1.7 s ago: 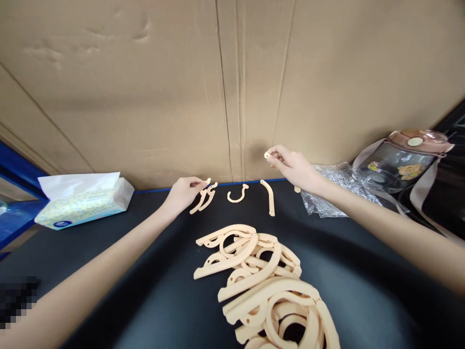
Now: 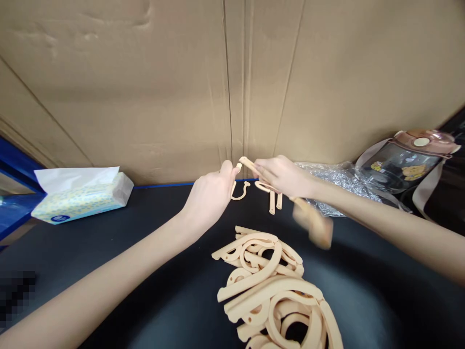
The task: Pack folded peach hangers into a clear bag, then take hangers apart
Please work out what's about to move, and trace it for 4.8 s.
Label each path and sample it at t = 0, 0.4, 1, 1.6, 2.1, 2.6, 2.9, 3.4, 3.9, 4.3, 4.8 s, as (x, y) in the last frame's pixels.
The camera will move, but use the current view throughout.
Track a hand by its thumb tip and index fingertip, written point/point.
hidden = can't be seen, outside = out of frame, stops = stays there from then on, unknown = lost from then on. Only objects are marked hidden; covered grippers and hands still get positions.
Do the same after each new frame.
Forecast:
peach folding hanger: (287, 191) (265, 184) (234, 174) (234, 182) (238, 192) (254, 195) (255, 196) (267, 162) (257, 172) (307, 197) (251, 173)
peach hanger end piece: (235, 177) (202, 176) (202, 180) (202, 186) (202, 186) (202, 186) (202, 186) hidden hidden hidden hidden
left hand: (232, 171)/(227, 185) (216, 168)/(214, 183) (231, 198)/(233, 180) (234, 202)/(250, 189) (249, 207)/(251, 198) (265, 197)/(266, 191) (267, 180)/(268, 187) (253, 153)/(248, 165) (249, 167)/(249, 182) (248, 184)/(243, 190) (248, 173)/(248, 182)

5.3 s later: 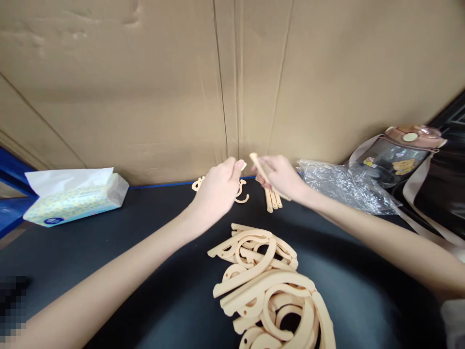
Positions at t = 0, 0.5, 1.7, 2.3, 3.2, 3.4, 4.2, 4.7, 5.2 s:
peach folding hanger: (257, 260) (257, 260) (296, 189) (233, 185) (239, 197) (240, 202) (245, 187) (257, 166) (290, 197)
peach hanger end piece: (236, 170) (191, 185) stops
curved peach hanger arm: (265, 174) (285, 172) (279, 191) stops
peach hanger end piece: hidden hidden (217, 182) (204, 183) stops
left hand: (239, 163)/(235, 179) (227, 230)/(220, 226) (222, 159)/(214, 176) (241, 183)/(247, 187) (256, 192)/(260, 193) (256, 192)/(259, 200) (242, 167)/(241, 181) (245, 164)/(240, 185) (246, 175)/(238, 182)
right hand: (260, 159)/(256, 172) (288, 178)/(283, 180) (255, 153)/(254, 162) (268, 164)/(279, 154) (259, 185)/(261, 187) (257, 187)/(261, 190) (260, 169)/(266, 180) (265, 163)/(262, 164) (276, 151)/(272, 157)

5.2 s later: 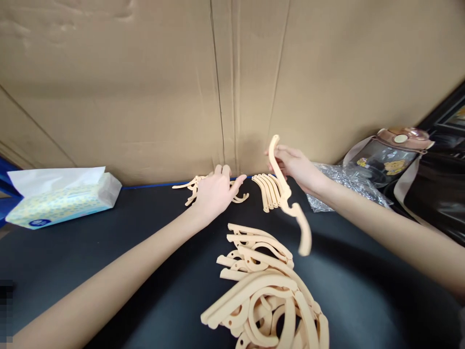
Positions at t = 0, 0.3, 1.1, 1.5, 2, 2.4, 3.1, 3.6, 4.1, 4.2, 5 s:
peach folding hanger: (287, 197) (250, 170) (244, 195) hidden hidden hidden hidden hidden hidden hidden hidden
peach folding hanger: (264, 294) (264, 294) (264, 294) (264, 294) (264, 294) (264, 294) (286, 234) (305, 212) (322, 207) (320, 198) (222, 170)
peach hanger end piece: hidden hidden hidden (228, 206) (183, 184) (192, 191) (192, 191) (192, 191) (192, 191) hidden hidden
curved peach hanger arm: hidden hidden hidden (274, 178) (286, 184) (282, 193) stops
peach hanger end piece: hidden hidden hidden hidden hidden hidden hidden hidden (225, 204) (207, 198) (197, 195)
left hand: (243, 175)/(235, 182) (247, 175)/(244, 191) (236, 190)/(230, 204) (224, 189)/(218, 202) (188, 183)/(184, 183) (200, 195)/(194, 186) (242, 197)/(246, 206) (257, 172)/(251, 196) (221, 187)/(220, 198) (204, 180)/(205, 192) (228, 190)/(233, 169)
right hand: (274, 151)/(269, 157) (272, 162)/(278, 156) (251, 190)/(256, 204) (267, 169)/(267, 179) (292, 186)/(289, 190) (266, 225)/(268, 222) (267, 204)/(286, 216) (277, 174)/(278, 182) (264, 169)/(269, 186) (270, 158)/(269, 174) (257, 180)/(264, 175)

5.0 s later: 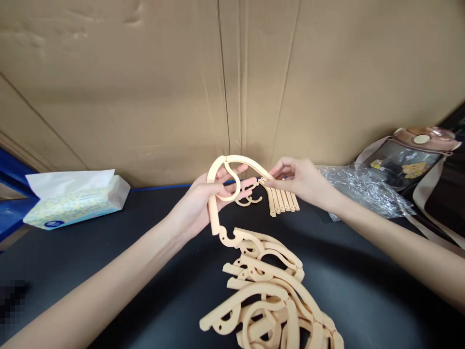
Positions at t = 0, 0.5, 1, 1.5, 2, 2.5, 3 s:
peach folding hanger: (229, 174) (234, 195) (240, 227) (252, 212) (269, 197) (304, 209) (304, 210)
curved peach hanger arm: hidden hidden (300, 185) (298, 207) stops
left hand: (235, 195)/(240, 173) (249, 200)/(247, 198) (224, 155)/(239, 193) (217, 167)/(240, 198) (240, 174)/(228, 225) (248, 186)/(241, 194) (243, 176)/(238, 190)
right hand: (264, 184)/(272, 179) (263, 178)/(256, 174) (288, 175)/(292, 175) (258, 199)/(259, 213) (275, 180)/(274, 184) (261, 181)/(269, 192) (299, 154)/(302, 156)

